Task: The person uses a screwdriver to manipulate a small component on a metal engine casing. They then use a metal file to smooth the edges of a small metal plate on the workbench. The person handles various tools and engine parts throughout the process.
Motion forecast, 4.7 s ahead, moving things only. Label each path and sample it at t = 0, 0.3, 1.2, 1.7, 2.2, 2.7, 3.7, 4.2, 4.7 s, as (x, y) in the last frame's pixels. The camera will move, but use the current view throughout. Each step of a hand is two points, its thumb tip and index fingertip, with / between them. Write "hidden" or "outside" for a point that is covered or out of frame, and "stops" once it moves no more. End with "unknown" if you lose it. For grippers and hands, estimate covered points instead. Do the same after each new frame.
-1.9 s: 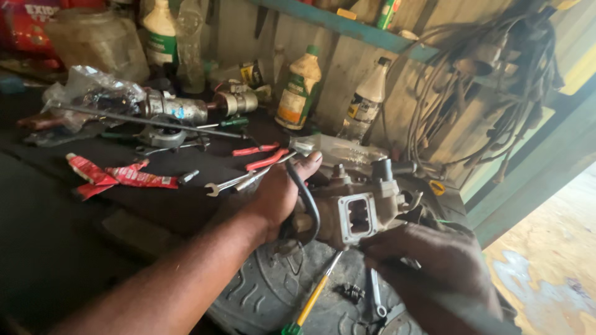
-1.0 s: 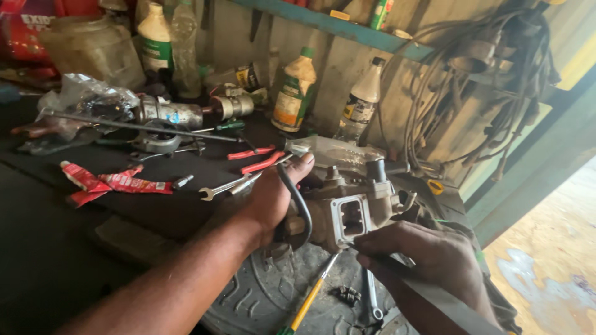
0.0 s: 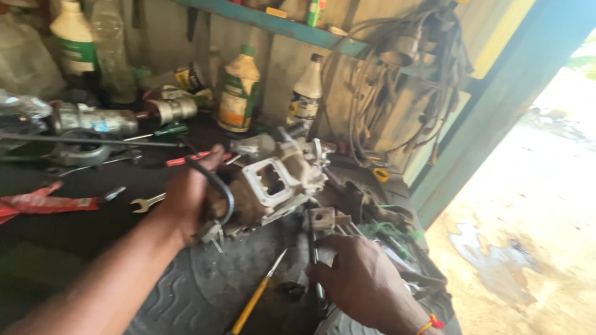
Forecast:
metal engine casing with square port: (268, 188) (272, 193) (259, 206) (276, 204) (261, 208) (278, 214) (251, 210) (273, 207) (269, 209)
flat metal file blade: (312, 251) (236, 275) stops
dirty grey rag: (374, 212) (374, 212) (269, 158) (278, 229) (263, 180) (297, 237) (247, 201) (317, 238) (314, 161)
left hand: (218, 149)/(241, 160) (222, 148)/(235, 158) (233, 153)/(241, 162) (234, 160)/(249, 169) (237, 155)/(250, 160) (245, 162)/(248, 190) (230, 154)/(245, 162) (234, 154)/(244, 162) (232, 159)/(237, 169)
right hand: (319, 263)/(325, 246) (388, 200)/(390, 202) (287, 182)/(276, 164) (304, 251)/(283, 232) (279, 205)/(259, 173) (295, 248)/(292, 241) (283, 218)/(254, 202) (318, 248)/(297, 226) (292, 184)/(323, 148)

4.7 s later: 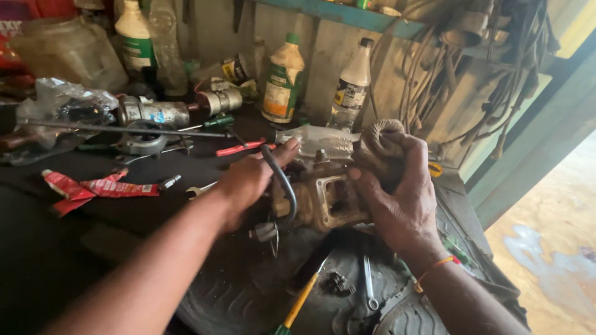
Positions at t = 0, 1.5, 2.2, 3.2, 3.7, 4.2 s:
metal engine casing with square port: (328, 197) (335, 192) (328, 189) (345, 190) (348, 197) (350, 197)
dirty grey rag: (382, 149) (388, 137) (368, 155) (366, 213) (448, 216) (458, 224)
left hand: (292, 144)/(294, 154) (335, 246)/(326, 147) (332, 238)/(310, 175) (328, 235)/(323, 161) (334, 241)/(329, 164) (331, 243)/(329, 165)
right hand: (356, 173)/(391, 136) (363, 168)/(391, 136) (352, 196)/(341, 173) (368, 258)/(329, 226) (372, 265)/(354, 243) (322, 314)/(309, 299)

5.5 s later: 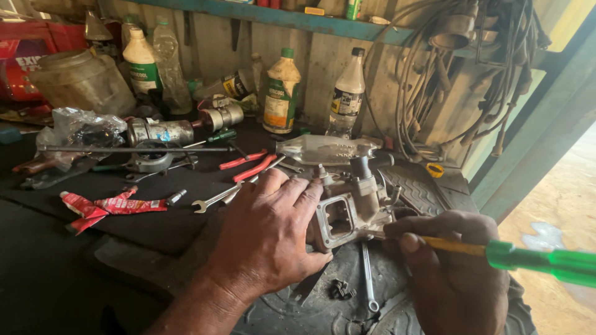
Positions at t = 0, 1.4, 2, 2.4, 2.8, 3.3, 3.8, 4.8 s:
screwdriver with green handle and yellow shaft: (461, 248) (440, 295) (442, 290) (450, 288) (439, 295) (452, 284) (441, 296) (423, 316)
right hand: (409, 236)/(418, 226) (371, 263)/(384, 257) (371, 255)/(381, 250) (377, 260)/(388, 253) (374, 264)/(384, 257) (378, 256)/(385, 247) (375, 263)/(386, 255) (364, 267)/(375, 263)

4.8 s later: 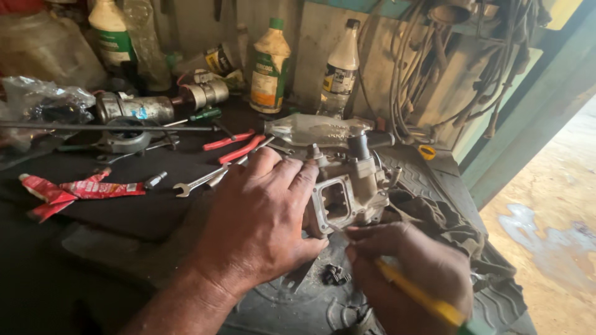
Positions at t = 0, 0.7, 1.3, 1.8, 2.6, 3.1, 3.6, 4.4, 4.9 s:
metal engine casing with square port: (338, 195) (338, 195) (339, 195) (339, 197) (340, 197) (338, 190) (336, 179) (332, 179) (336, 182)
flat metal file blade: (298, 275) (298, 275) (298, 275) (298, 275) (298, 275) (298, 275) (298, 275) (328, 239) (529, 222)
screwdriver with green handle and yellow shaft: (421, 296) (419, 265) (448, 241) (455, 245) (436, 252) (424, 271) (421, 215) (380, 185) (380, 185)
left hand: (323, 241)/(313, 165) (326, 241)/(313, 163) (329, 246)/(313, 163) (326, 244)/(312, 162) (326, 250)/(312, 166) (323, 231)/(307, 161) (326, 221)/(309, 152) (321, 225)/(305, 154) (321, 229)/(308, 155)
right hand: (356, 248)/(367, 243) (367, 236)/(380, 228) (393, 237)/(401, 228) (397, 231)/(405, 225) (386, 235)/(402, 228) (382, 253)/(394, 243) (408, 230)/(422, 211) (326, 290)/(316, 272) (415, 247)/(421, 224)

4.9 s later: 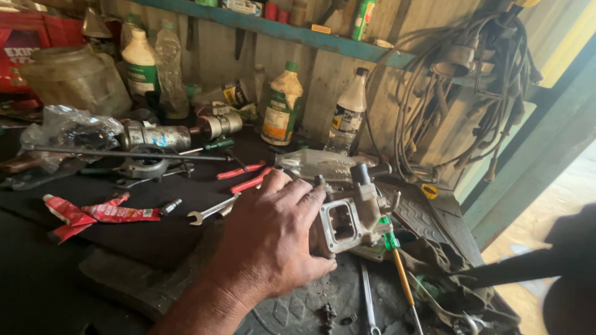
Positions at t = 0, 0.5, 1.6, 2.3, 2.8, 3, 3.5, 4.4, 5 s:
flat metal file blade: (526, 267) (383, 269) (370, 240) (369, 229) (364, 231) (363, 231) (365, 236) (337, 241) (340, 235)
left hand: (329, 263)/(320, 191) (330, 268)/(323, 191) (333, 272)/(326, 193) (331, 272)/(324, 195) (333, 273)/(326, 196) stops
right hand: (418, 284)/(424, 262) (377, 287)/(373, 250) (381, 284)/(374, 250) (382, 270)/(372, 238) (368, 258)/(363, 224) (367, 255)/(362, 221) (361, 256)/(354, 224) (351, 272)/(343, 240) (352, 274)/(343, 241)

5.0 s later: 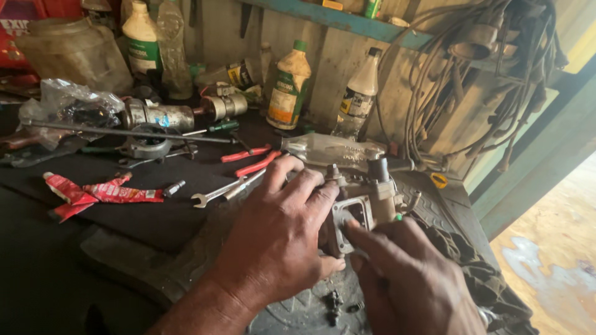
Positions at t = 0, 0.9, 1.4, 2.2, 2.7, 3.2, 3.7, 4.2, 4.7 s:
flat metal file blade: (348, 226) (373, 249) (444, 238) (541, 301) (522, 303) (527, 302) (530, 305) (523, 305) (514, 303)
right hand: (358, 265)/(350, 232) (386, 282)/(372, 244) (437, 274)/(431, 219) (387, 254)/(389, 238) (373, 267)/(376, 251) (380, 254)/(381, 237) (376, 255)/(378, 240) (376, 258)/(378, 242) (367, 263)/(369, 245)

